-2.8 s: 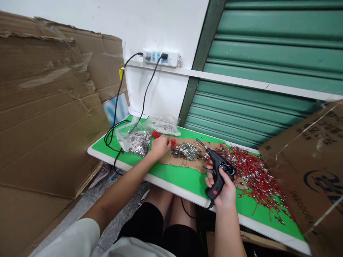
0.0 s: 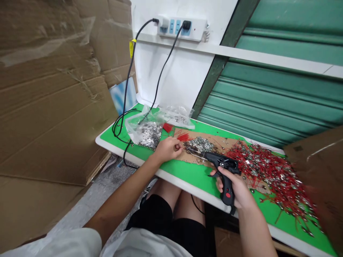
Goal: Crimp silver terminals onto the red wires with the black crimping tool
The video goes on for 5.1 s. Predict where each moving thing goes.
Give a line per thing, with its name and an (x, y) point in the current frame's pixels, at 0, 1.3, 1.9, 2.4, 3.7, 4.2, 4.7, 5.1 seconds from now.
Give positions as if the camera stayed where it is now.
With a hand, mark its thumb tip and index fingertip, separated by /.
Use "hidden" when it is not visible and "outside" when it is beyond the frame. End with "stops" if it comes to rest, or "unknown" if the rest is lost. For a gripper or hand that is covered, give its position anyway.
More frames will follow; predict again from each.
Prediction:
black gun-shaped tool: (225, 171) (225, 171) (227, 171) (228, 171) (244, 177) (271, 182) (256, 177) (252, 177)
red wire with silver terminal: (181, 146) (181, 145) (183, 146) (183, 146) (182, 147) (227, 144) hidden hidden
left hand: (181, 149)/(180, 149) (183, 149)/(181, 150) (183, 148)/(182, 149) (183, 149)/(182, 150) (185, 150)/(182, 151) (230, 148)/(227, 147) (205, 148)/(203, 147) (196, 147)/(197, 146)
right hand: (216, 167)/(213, 173) (217, 167)/(212, 172) (218, 166)/(212, 171) (220, 166)/(212, 170) (245, 174)/(233, 167) (277, 186)/(268, 175) (259, 178)/(250, 170) (253, 176)/(245, 170)

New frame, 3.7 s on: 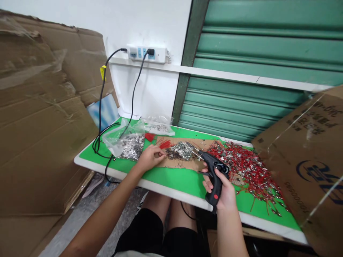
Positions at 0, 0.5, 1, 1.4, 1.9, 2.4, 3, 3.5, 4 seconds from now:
black gun-shaped tool: (215, 172) (235, 173) (224, 170) (221, 171) (221, 170) (219, 169) (219, 170) (219, 170) (211, 170)
red wire with silver terminal: (163, 153) (200, 145) hidden hidden hidden hidden hidden hidden hidden
left hand: (166, 156)/(164, 157) (202, 148)/(201, 148) (183, 151)/(183, 151) (177, 151)/(177, 151) (173, 151)/(177, 151) (177, 148)/(176, 148) (170, 153)/(170, 154) (163, 145)/(163, 146) (160, 150)/(161, 150)
right hand: (215, 170)/(206, 164) (238, 175)/(232, 167) (225, 171)/(219, 165) (221, 170)/(215, 166) (221, 170)/(215, 164) (220, 169)/(215, 165) (219, 169)/(214, 165) (219, 169)/(213, 165) (208, 167)/(202, 166)

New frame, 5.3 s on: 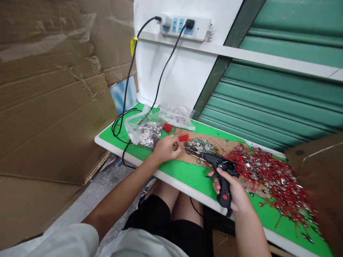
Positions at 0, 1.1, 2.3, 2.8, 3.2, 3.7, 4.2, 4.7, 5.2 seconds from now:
black gun-shaped tool: (222, 171) (221, 171) (222, 172) (233, 175) (239, 179) (248, 179) (269, 187) (260, 182) (258, 185)
red wire with silver terminal: (178, 143) (180, 144) (179, 144) (179, 144) (180, 144) (180, 143) (203, 138) hidden hidden
left hand: (180, 147)/(178, 147) (180, 148)/(179, 149) (180, 148)/(179, 148) (180, 148)/(179, 148) (180, 149)/(180, 149) (181, 149)/(180, 148) (204, 141)/(203, 141) (210, 153)/(209, 153) (214, 157)/(211, 156)
right hand: (215, 169)/(212, 173) (214, 169)/(209, 174) (215, 169)/(209, 168) (233, 174)/(223, 167) (239, 177)/(228, 169) (252, 181)/(243, 174) (274, 192)/(263, 182) (264, 186)/(254, 178) (261, 185)/(253, 178)

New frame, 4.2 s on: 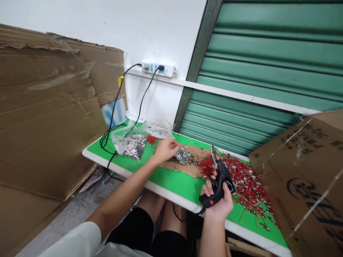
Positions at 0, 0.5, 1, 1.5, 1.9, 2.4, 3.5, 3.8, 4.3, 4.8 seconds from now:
black gun-shaped tool: (221, 178) (216, 176) (215, 179) (214, 177) (214, 178) (212, 176) (210, 175) (209, 175) (207, 174) (196, 170)
left hand: (178, 147)/(178, 148) (184, 158)/(184, 158) (188, 162)/(186, 161) (189, 159)/(185, 160) (187, 155)/(184, 157) (169, 155)/(168, 156) (163, 146)/(162, 147) (162, 144)/(162, 145) (160, 154)/(161, 154) (160, 156)/(162, 156)
right hand: (223, 182)/(218, 175) (218, 178)/(213, 173) (217, 178)/(212, 174) (215, 178)/(211, 173) (215, 177)/(211, 174) (214, 177)/(208, 171) (211, 175)/(207, 172) (210, 175)/(206, 171) (207, 174)/(203, 170) (193, 169)/(191, 167)

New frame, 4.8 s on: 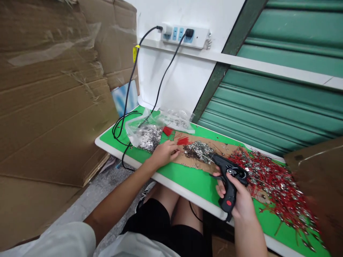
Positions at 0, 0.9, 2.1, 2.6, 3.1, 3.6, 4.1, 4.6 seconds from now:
black gun-shaped tool: (228, 176) (220, 173) (218, 174) (218, 174) (218, 174) (227, 177) (236, 181) (244, 183)
right hand: (225, 174)/(219, 169) (213, 172)/(207, 175) (212, 172)/(206, 175) (211, 171)/(205, 176) (212, 172)/(206, 174) (224, 173)/(217, 170) (236, 179)/(226, 174) (244, 182)/(235, 177)

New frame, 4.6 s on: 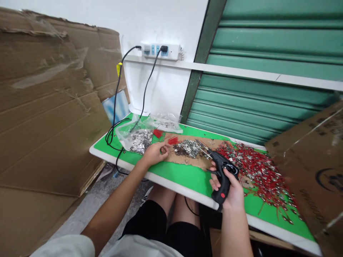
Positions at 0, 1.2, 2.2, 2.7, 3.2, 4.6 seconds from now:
black gun-shaped tool: (223, 169) (234, 175) (233, 173) (233, 173) (232, 173) (229, 172)
left hand: (167, 153)/(171, 148) (177, 146)/(180, 145) (179, 145)/(179, 145) (178, 144)/(178, 146) (180, 145)/(182, 144) (170, 140)/(168, 141)
right hand: (223, 168)/(216, 165) (237, 174)/(230, 168) (235, 173)/(228, 168) (235, 173)/(228, 167) (234, 173)/(228, 167) (231, 172)/(226, 167)

